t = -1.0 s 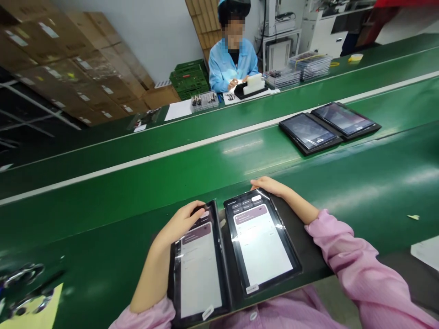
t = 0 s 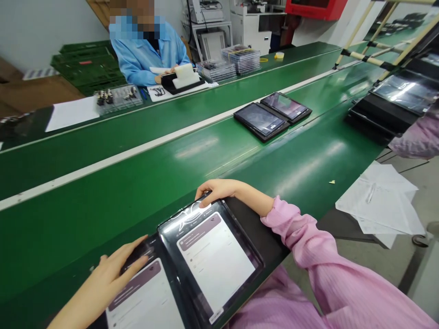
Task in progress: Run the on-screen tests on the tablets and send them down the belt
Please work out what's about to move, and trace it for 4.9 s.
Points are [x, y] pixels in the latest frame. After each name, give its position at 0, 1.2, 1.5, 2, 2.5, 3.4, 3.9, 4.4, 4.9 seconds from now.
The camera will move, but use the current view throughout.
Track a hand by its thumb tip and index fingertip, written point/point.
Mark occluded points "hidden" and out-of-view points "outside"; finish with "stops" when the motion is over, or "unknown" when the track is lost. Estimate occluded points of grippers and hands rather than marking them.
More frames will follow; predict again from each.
black tablet in protective film: [143, 297] [143, 309] outside stops
black tablet in protective film: [211, 259] [213, 259] [202, 258] stops
left hand: [142, 255]/[147, 237] [152, 268]/[153, 235] [137, 244]/[148, 231] [167, 284]/[162, 230] [175, 283]/[173, 244] [163, 250]/[176, 242] [174, 249]/[177, 244] [158, 256]/[170, 239] outside
right hand: [200, 210]/[198, 204] [214, 223]/[201, 204] [209, 185]/[206, 177] [227, 229]/[217, 202] [235, 212]/[237, 206] [235, 213]/[233, 202] [234, 213]/[232, 203] [234, 213]/[231, 203] [231, 209]/[231, 199]

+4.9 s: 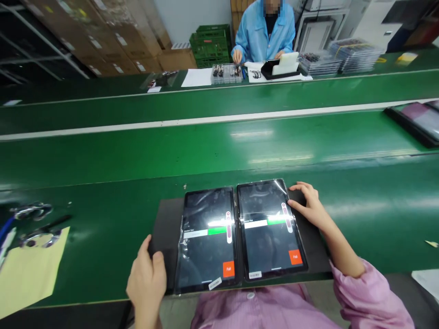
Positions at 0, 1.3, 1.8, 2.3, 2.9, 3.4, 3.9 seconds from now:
black foam tray: [238, 235] [238, 235] [238, 235] [233, 223] [239, 220] stops
left hand: [151, 249]/[148, 234] [181, 238]/[163, 215] unknown
right hand: [288, 200]/[289, 192] [241, 273]/[242, 248] [306, 201]/[300, 188] [323, 207]/[314, 194] [267, 272]/[262, 240] [278, 212]/[274, 198] [307, 181]/[299, 180]

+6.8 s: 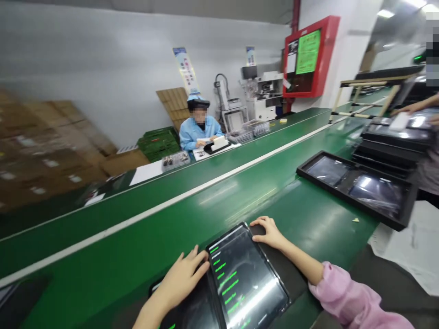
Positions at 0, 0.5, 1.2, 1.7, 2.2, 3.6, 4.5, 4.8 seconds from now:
black tablet in protective film: [189, 309] outside [135, 237] [182, 223] stops
black tablet in protective film: [246, 279] [247, 278] [180, 211] [207, 210] stops
black foam tray: [215, 297] [216, 312] [156, 229] [194, 222] stops
black tablet in protective film: outside outside outside outside outside [254, 300] stops
left hand: [208, 262]/[210, 264] outside/[256, 322] [184, 245]/[180, 225] [37, 324]/[40, 321] [68, 319]/[56, 321] outside outside outside
right hand: [252, 240]/[250, 226] [257, 232]/[256, 222] [259, 227]/[259, 223] [259, 237]/[259, 234] [258, 234]/[259, 232] [279, 249]/[276, 249] outside/[258, 310] outside/[256, 309]

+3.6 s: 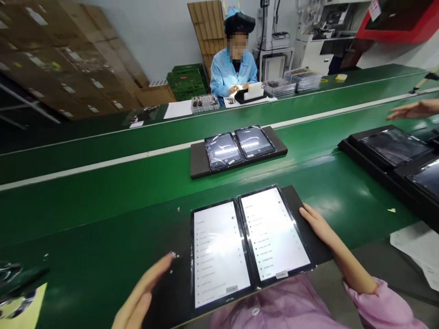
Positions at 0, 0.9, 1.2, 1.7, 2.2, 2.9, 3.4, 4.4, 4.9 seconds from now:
left hand: [147, 283]/[159, 261] [197, 262]/[179, 236] [182, 259]/[176, 237] [188, 262]/[177, 237] [181, 266]/[188, 245] [186, 273]/[196, 255] [186, 275]/[195, 255] [180, 275]/[192, 254] [177, 270]/[190, 252]
right hand: [297, 207]/[291, 207] [274, 253]/[269, 241] [277, 255]/[268, 240] [273, 254]/[267, 237] [270, 245]/[267, 230] [269, 245]/[264, 229] [265, 246]/[253, 230] [258, 266]/[251, 245] [258, 227]/[254, 215]

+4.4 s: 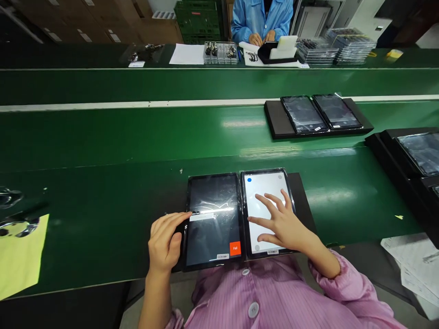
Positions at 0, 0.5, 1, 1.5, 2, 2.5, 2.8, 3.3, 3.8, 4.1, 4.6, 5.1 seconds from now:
left hand: [178, 234]/[191, 217] [176, 230]/[189, 215] [180, 235]/[192, 218] [182, 239]/[196, 221] [200, 215]/[210, 202] [223, 193]/[229, 171] [225, 201]/[234, 183] [226, 204]/[233, 189] [217, 186]/[223, 181] [223, 170]/[222, 174] [222, 174]/[216, 178] [223, 178]/[215, 178]
right hand: [256, 241]/[250, 220] [261, 206]/[258, 194] [273, 239]/[267, 221] [291, 223]/[280, 207] [265, 219]/[262, 203] [282, 169]/[269, 168] [280, 174]/[268, 178] [287, 167]/[272, 178] [283, 165]/[272, 174] [281, 161]/[271, 172] [267, 161]/[268, 173] [272, 179]/[269, 170]

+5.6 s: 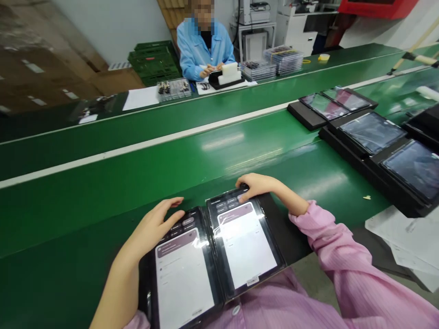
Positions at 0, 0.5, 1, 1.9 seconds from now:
left hand: [185, 212]/[186, 204] [176, 204]/[182, 200] [205, 241]/[205, 204] [191, 234]/[208, 224]
right hand: [239, 203]/[237, 191] [249, 180]/[247, 168] [269, 229]/[259, 222] [266, 212]/[263, 204]

